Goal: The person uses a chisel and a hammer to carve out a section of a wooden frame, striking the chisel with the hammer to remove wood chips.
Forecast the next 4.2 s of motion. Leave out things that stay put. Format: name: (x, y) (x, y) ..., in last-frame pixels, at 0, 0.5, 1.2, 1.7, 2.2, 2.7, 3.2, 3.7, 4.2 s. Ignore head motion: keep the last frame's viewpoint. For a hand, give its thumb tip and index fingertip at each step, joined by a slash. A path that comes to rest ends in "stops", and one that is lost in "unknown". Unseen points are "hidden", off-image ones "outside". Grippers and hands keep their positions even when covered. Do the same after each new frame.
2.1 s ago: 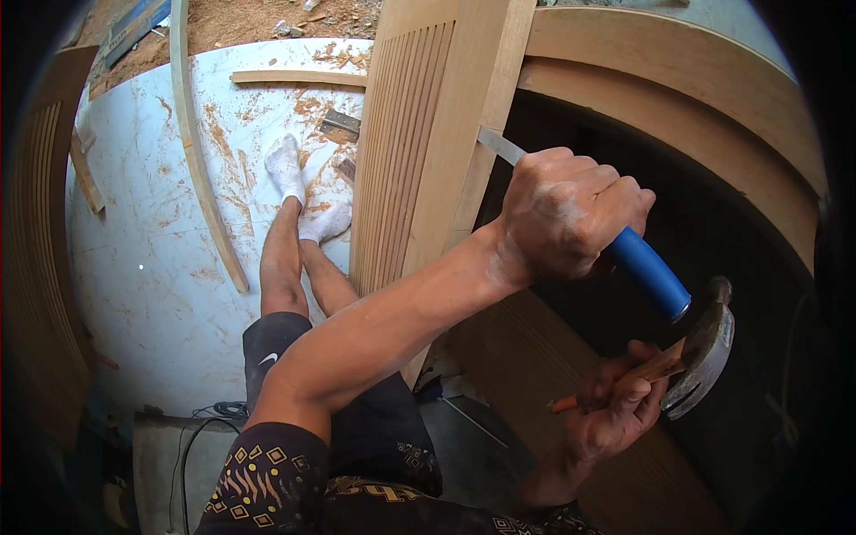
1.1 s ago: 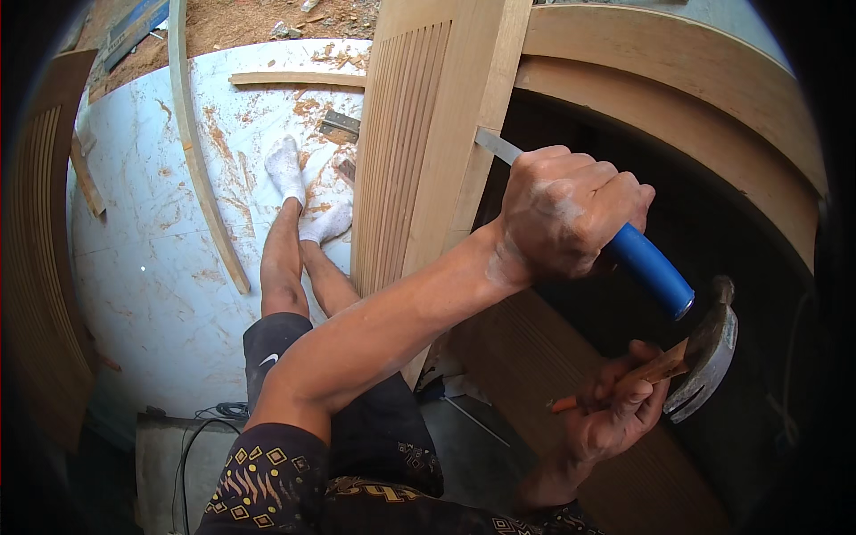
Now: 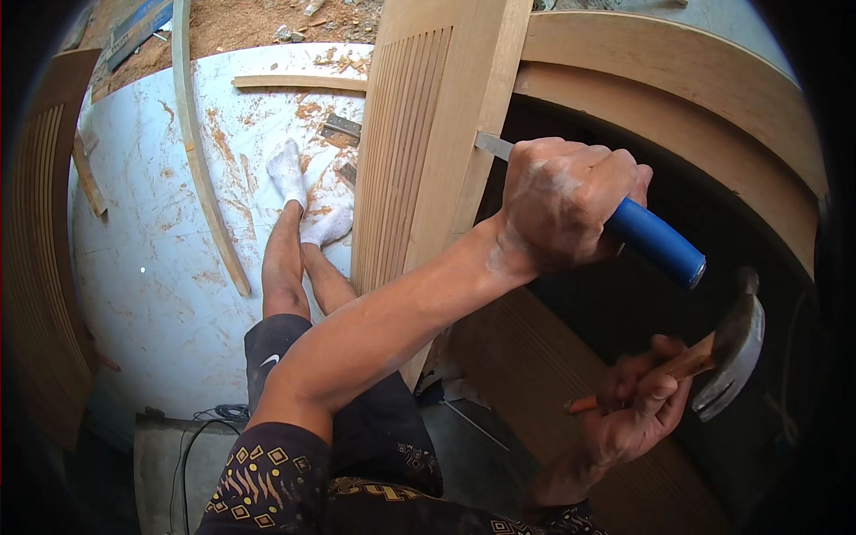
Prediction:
blue-handled chisel: (626, 221) (611, 221) (632, 245) (632, 229) (594, 268) (586, 279) (596, 259) (595, 253) (597, 252)
claw hammer with orange handle: (685, 364) (679, 369) (696, 390) (706, 395) (688, 408) (672, 416) (633, 441) (629, 420) (656, 425)
left hand: (641, 174)/(606, 198) (628, 187)/(592, 206) (626, 218)/(616, 217) (635, 200)/(618, 201) (616, 222)/(583, 234) (605, 231)/(575, 243) (613, 216)/(584, 226) (610, 207)/(583, 218) (612, 205)/(584, 218)
right hand: (667, 372)/(652, 336) (673, 388)/(658, 350) (694, 413)/(681, 368) (701, 425)/(690, 368) (680, 437)/(663, 384) (655, 452)/(651, 399) (592, 458)/(615, 408) (597, 434)/(621, 392) (618, 442)/(631, 393)

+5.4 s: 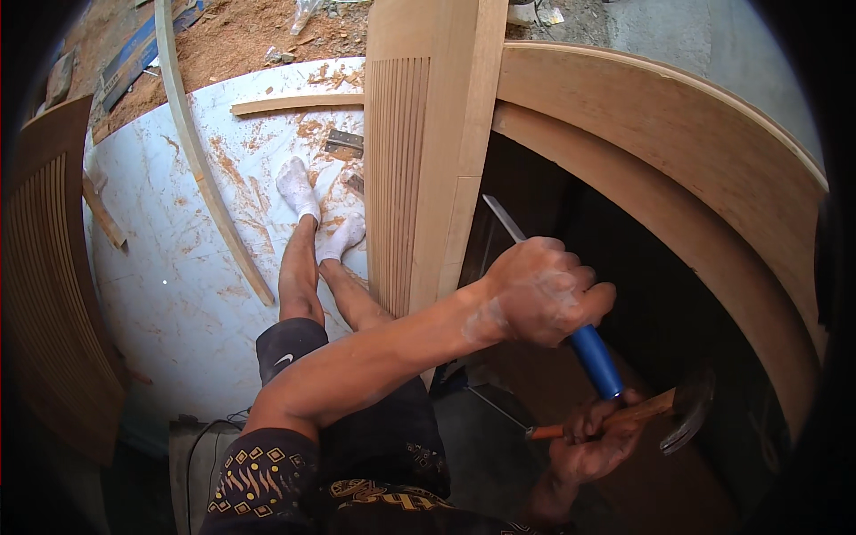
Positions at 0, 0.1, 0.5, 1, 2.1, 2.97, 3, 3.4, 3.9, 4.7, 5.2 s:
blue-handled chisel: (582, 336) (575, 327) (575, 310) (569, 305) (574, 299) (583, 284) (582, 281) (577, 272) (578, 255) (543, 371) (508, 382)
claw hammer with orange handle: (639, 412) (640, 411) (635, 406) (633, 405) (620, 440) (635, 445) (635, 454) (599, 395) (613, 421) (611, 414) (598, 406)
left hand: (586, 305)/(579, 297) (584, 298)/(578, 290) (588, 275)/(571, 276) (584, 263)/(560, 276) (590, 256)/(564, 270) (595, 241)/(569, 257) (594, 241)/(568, 257) (603, 239)/(571, 251) (617, 249)/(583, 247) (557, 368)/(536, 359) (538, 362)/(504, 370)
right hand: (628, 430)/(629, 390) (631, 428)/(628, 390) (625, 421)/(621, 385) (621, 428)/(621, 384) (568, 462)/(608, 403) (581, 446)/(593, 414) (583, 445)/(593, 412) (585, 409)/(577, 397) (603, 439)/(586, 420) (617, 423)/(592, 413) (601, 420)/(574, 410)

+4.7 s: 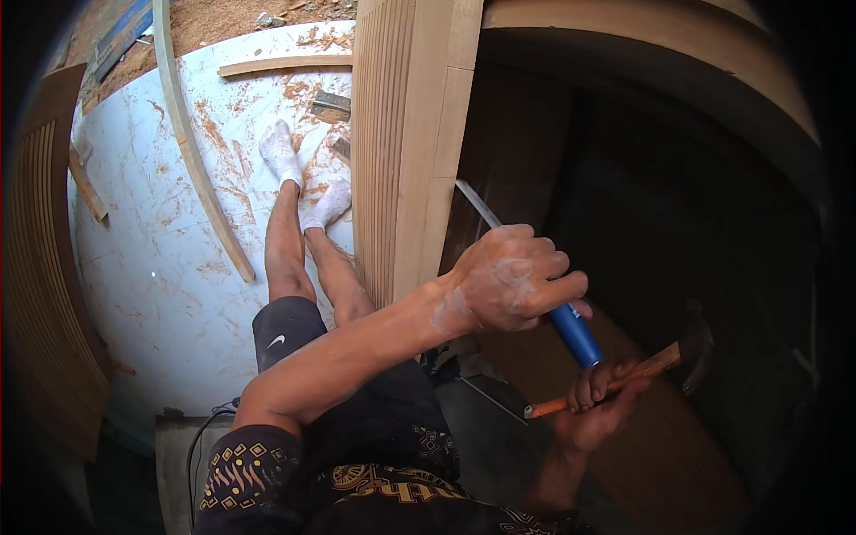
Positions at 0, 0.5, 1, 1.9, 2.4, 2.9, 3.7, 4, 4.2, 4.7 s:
blue-handled chisel: (559, 313) (515, 330) (503, 333) (500, 333) (499, 333) (498, 336) (510, 321) (515, 317) (521, 316) (548, 286)
claw hammer with orange handle: (642, 370) (627, 361) (606, 358) (599, 360) (597, 361) (592, 394) (579, 447) (558, 422) (583, 461) (605, 415)
left hand: (576, 309)/(549, 296) (551, 304)/(509, 313) (521, 306)/(516, 306) (520, 300)/(512, 304) (519, 300)/(510, 304) (518, 300)/(507, 306) (536, 286)/(522, 296) (540, 279)/(521, 294) (543, 276)/(523, 292) (568, 247)/(541, 274)
right hand: (650, 382)/(619, 372) (632, 377)/(597, 369) (610, 376)/(577, 370) (601, 376)/(569, 371) (598, 380)/(564, 372) unknown

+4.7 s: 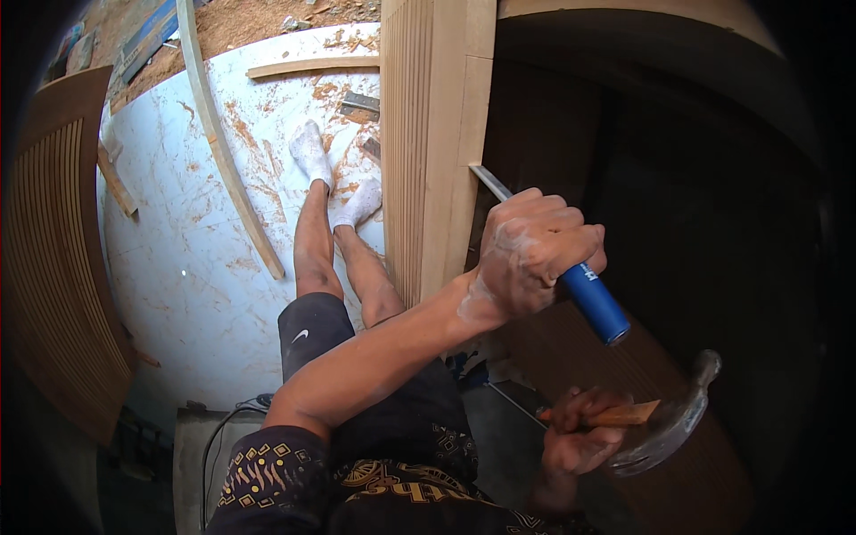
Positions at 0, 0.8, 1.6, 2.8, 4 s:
blue-handled chisel: (575, 274) (594, 248) (595, 252) (599, 308) (538, 326)
claw hammer with orange handle: (631, 415) (680, 445) (643, 367) (667, 375) (650, 355)
left hand: (596, 234)/(568, 261) (608, 210)/(583, 236) (607, 215)/(584, 240) (613, 245)/(582, 273) (563, 268)/(533, 298)
right hand: (596, 460)/(592, 415) (615, 435)/(612, 391) (618, 398)/(605, 375) (671, 391)/(629, 385) (659, 371)/(611, 367)

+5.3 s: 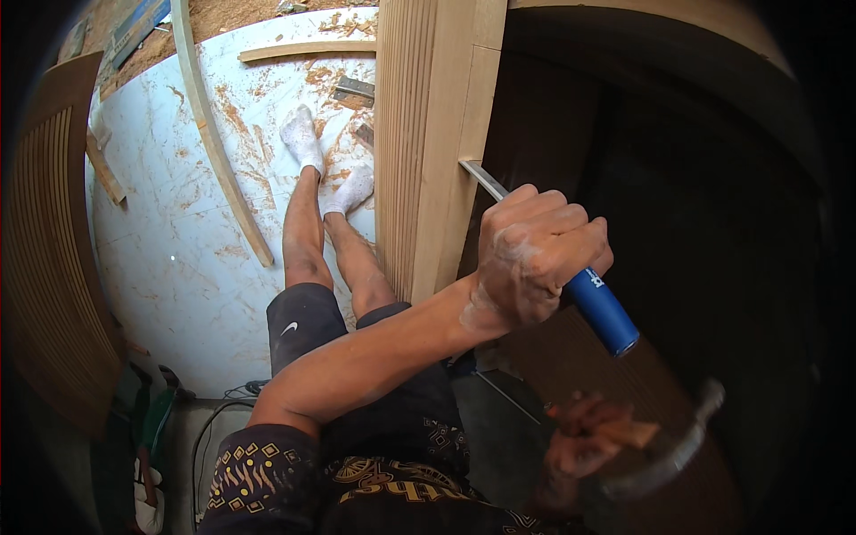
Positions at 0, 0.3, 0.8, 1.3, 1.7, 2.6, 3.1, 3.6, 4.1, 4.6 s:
blue-handled chisel: (580, 282) (587, 277) (582, 275) (577, 271) (570, 270) (573, 264) (578, 276) (578, 264) (556, 211) (555, 194)
claw hammer with orange handle: (630, 432) (655, 439) (650, 431) (638, 413) (617, 382) (643, 399) (616, 369) (583, 355) (565, 326) (578, 297)
left hand: (593, 230)/(568, 261) (600, 228)/(574, 256) (602, 230)/(575, 258) (597, 225)/(570, 252) (596, 226)/(566, 251) (599, 223)/(565, 248) (594, 241)/(575, 254) (607, 295)/(618, 276) (583, 242)/(594, 218) (600, 224)/(603, 194)
right hand: (574, 459)/(589, 401) (606, 451)/(599, 407) (598, 421)/(590, 397) (569, 413)/(590, 381) (581, 427)/(584, 390) (625, 412)/(587, 399) (624, 376)/(586, 378) (603, 351)/(579, 349) (574, 321)/(560, 313) (586, 292)/(573, 285)

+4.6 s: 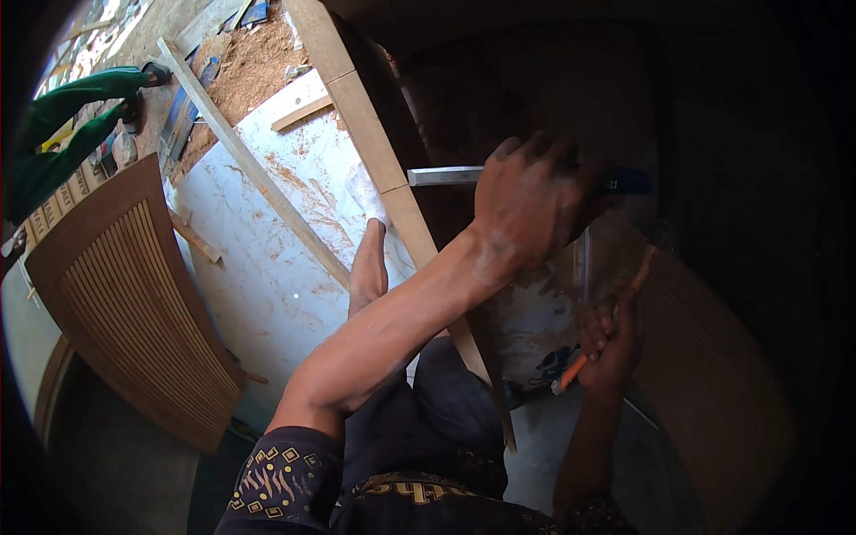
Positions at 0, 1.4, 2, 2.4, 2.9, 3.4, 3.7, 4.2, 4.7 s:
blue-handled chisel: (532, 179) (518, 160) stops
claw hammer with orange handle: (625, 297) (636, 264) (638, 254) (646, 249) (646, 253) (639, 216) (644, 213) (660, 211) (657, 212)
left hand: (609, 199)/(600, 157) (583, 159)/(568, 127) (577, 157)/(571, 117) (581, 158)/(569, 119) (574, 159)/(565, 118) (573, 156)/(565, 113) (573, 158)/(563, 116) (571, 155)/(561, 115) (567, 151)/(556, 113)
right hand: (632, 289)/(616, 282) (645, 256)/(623, 243) (649, 249)/(624, 238) (655, 246)/(631, 233) (654, 251)/(631, 235) (653, 225)/(643, 198) (653, 216)/(640, 196) stops

